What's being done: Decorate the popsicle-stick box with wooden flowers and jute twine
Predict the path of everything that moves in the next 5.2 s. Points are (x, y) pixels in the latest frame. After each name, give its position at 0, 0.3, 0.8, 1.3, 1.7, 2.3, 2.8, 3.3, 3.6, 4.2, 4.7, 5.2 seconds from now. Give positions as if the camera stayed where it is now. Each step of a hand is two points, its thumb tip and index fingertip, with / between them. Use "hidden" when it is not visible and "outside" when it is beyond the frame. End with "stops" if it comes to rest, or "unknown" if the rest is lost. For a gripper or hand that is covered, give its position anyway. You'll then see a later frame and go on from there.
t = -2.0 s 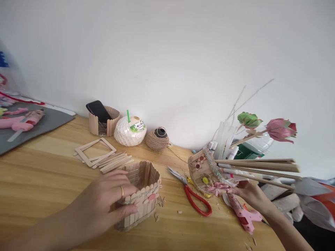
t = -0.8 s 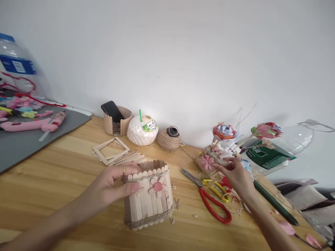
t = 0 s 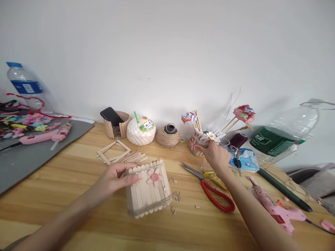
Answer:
popsicle-stick box with pink flower: (148, 188) (147, 187) (149, 187) (213, 250) (225, 224) (220, 222) stops
decorated holder with paper flowers and sticks: (203, 144) (203, 143) (210, 146) stops
red and yellow scissors: (210, 184) (210, 184) (210, 184) (210, 184) (210, 184) (210, 184) (210, 184) (211, 180) (222, 178) (302, 178) (288, 213) (291, 224)
piece of jute twine: hidden hidden (243, 195) (222, 166) (231, 177) (252, 195) (217, 174) (195, 133) (188, 131) (200, 143) (208, 145) (206, 148)
left hand: (141, 175)/(147, 172) (141, 175)/(144, 173) (145, 175)/(146, 171) outside outside/(234, 245) (268, 208)/(257, 187) (233, 162)/(230, 158) (167, 123)/(169, 120) (164, 121)/(165, 118) (194, 134)/(193, 132) (202, 136)/(195, 133) (202, 135)/(196, 133)
right hand: (197, 144)/(209, 146) (196, 144)/(207, 145) (219, 167)/(215, 166) (217, 178)/(215, 180) (230, 176)/(227, 181) (262, 198)/(260, 202) (231, 173)/(231, 173) (225, 190)/(220, 182) (238, 182)/(232, 177) (274, 166)/(267, 177) (251, 170)/(249, 215) (250, 179)/(238, 217)

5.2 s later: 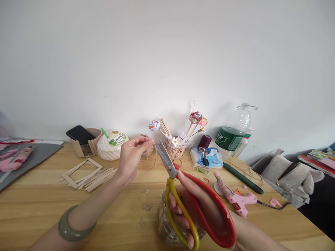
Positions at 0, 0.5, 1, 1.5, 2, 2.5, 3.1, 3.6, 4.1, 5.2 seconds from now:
red and yellow scissors: (185, 198) (184, 189) (183, 185) (182, 185) (180, 180) (200, 167) (192, 180) (197, 183) stops
pink hot glue gun: (236, 199) (236, 199) (236, 199) (236, 199) (236, 199) (236, 199) (236, 199) (233, 195) (241, 182) (255, 171)
piece of jute twine: (155, 152) (160, 149) (162, 153) (160, 165) (152, 165) (149, 167) (151, 168) (154, 170) (167, 173) hidden
left hand: (154, 141)/(151, 140) (161, 145)/(157, 145) (161, 145)/(158, 145) (162, 143)/(166, 137) (162, 147)/(163, 144) (160, 145)/(160, 143) (161, 148)/(160, 145) (165, 152)/(164, 148) (183, 158)/(182, 159) unknown
right hand: (175, 171)/(172, 206) (172, 165)/(170, 198) (172, 170)/(172, 194) (170, 170)/(174, 193) (169, 164)/(173, 187) (186, 163)/(199, 171) (201, 180)/(199, 181) (250, 203)/(230, 190) (240, 189)/(241, 188) (240, 178)/(235, 170)

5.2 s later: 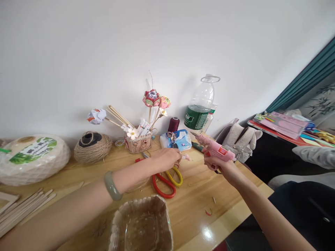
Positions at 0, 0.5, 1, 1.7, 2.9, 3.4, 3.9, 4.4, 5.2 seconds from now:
popsicle-stick box with pink flower: (141, 227) (141, 227) (141, 227) (141, 227) (141, 227) (141, 227) (141, 227) (148, 227) (142, 199)
pink hot glue gun: (217, 150) (217, 149) (211, 154) (201, 162) (204, 173) (199, 186) (197, 221) stops
piece of jute twine: hidden (134, 184) (151, 173) (150, 172) (147, 175) (155, 166) (166, 183) (202, 191) (128, 227)
right hand: (205, 158)/(200, 149) (205, 159)/(202, 163) unknown

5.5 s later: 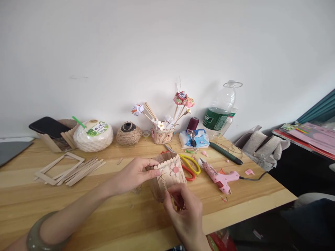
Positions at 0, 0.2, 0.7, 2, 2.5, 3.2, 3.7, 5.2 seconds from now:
piece of jute twine: (164, 183) (164, 183) (165, 184) (170, 211) (170, 212) (170, 217) (168, 216) (164, 213)
left hand: (163, 172)/(164, 178) (163, 172)/(166, 177) (163, 174)/(168, 174) (161, 180)/(161, 178) (160, 179)/(162, 175) (160, 183)/(161, 180) stops
right hand: (169, 191)/(167, 198) (169, 188)/(168, 197) (168, 188)/(167, 197) (200, 162)/(200, 168) (188, 170)/(193, 169) (191, 167)/(190, 162) (198, 178)/(201, 177) (168, 186)/(164, 187)

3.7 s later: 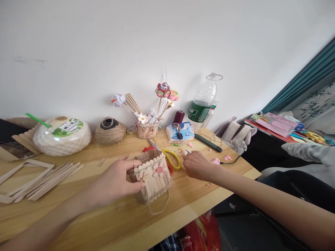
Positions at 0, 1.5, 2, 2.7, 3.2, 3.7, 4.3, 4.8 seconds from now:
piece of jute twine: (156, 213) (152, 211) (153, 211) (152, 210) (153, 207) (152, 204) stops
right hand: (185, 169)/(188, 167) (155, 182)/(151, 184) (153, 179)/(150, 183) (153, 185)/(149, 188) (152, 184)/(149, 188) (154, 183)/(151, 191) stops

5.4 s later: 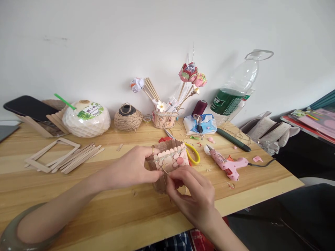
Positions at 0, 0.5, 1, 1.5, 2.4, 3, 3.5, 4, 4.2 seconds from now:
piece of jute twine: (171, 198) (169, 195) (166, 182) hidden hidden (174, 202) stops
thin wooden sliver: (165, 172) (166, 171) (165, 172) (168, 170) (174, 168) (175, 166) (168, 170) (167, 166) (166, 166)
left hand: (160, 173)/(165, 169) (162, 173)/(165, 170) (161, 172)/(165, 170) (168, 167)/(167, 163) unknown
right hand: (172, 176)/(169, 184) (174, 176)/(172, 185) (171, 176)/(169, 184) (171, 175)/(169, 182) (181, 177)/(174, 171) (184, 174)/(177, 170) (179, 170)/(173, 174) (176, 168)/(171, 169) (175, 169)/(171, 169)

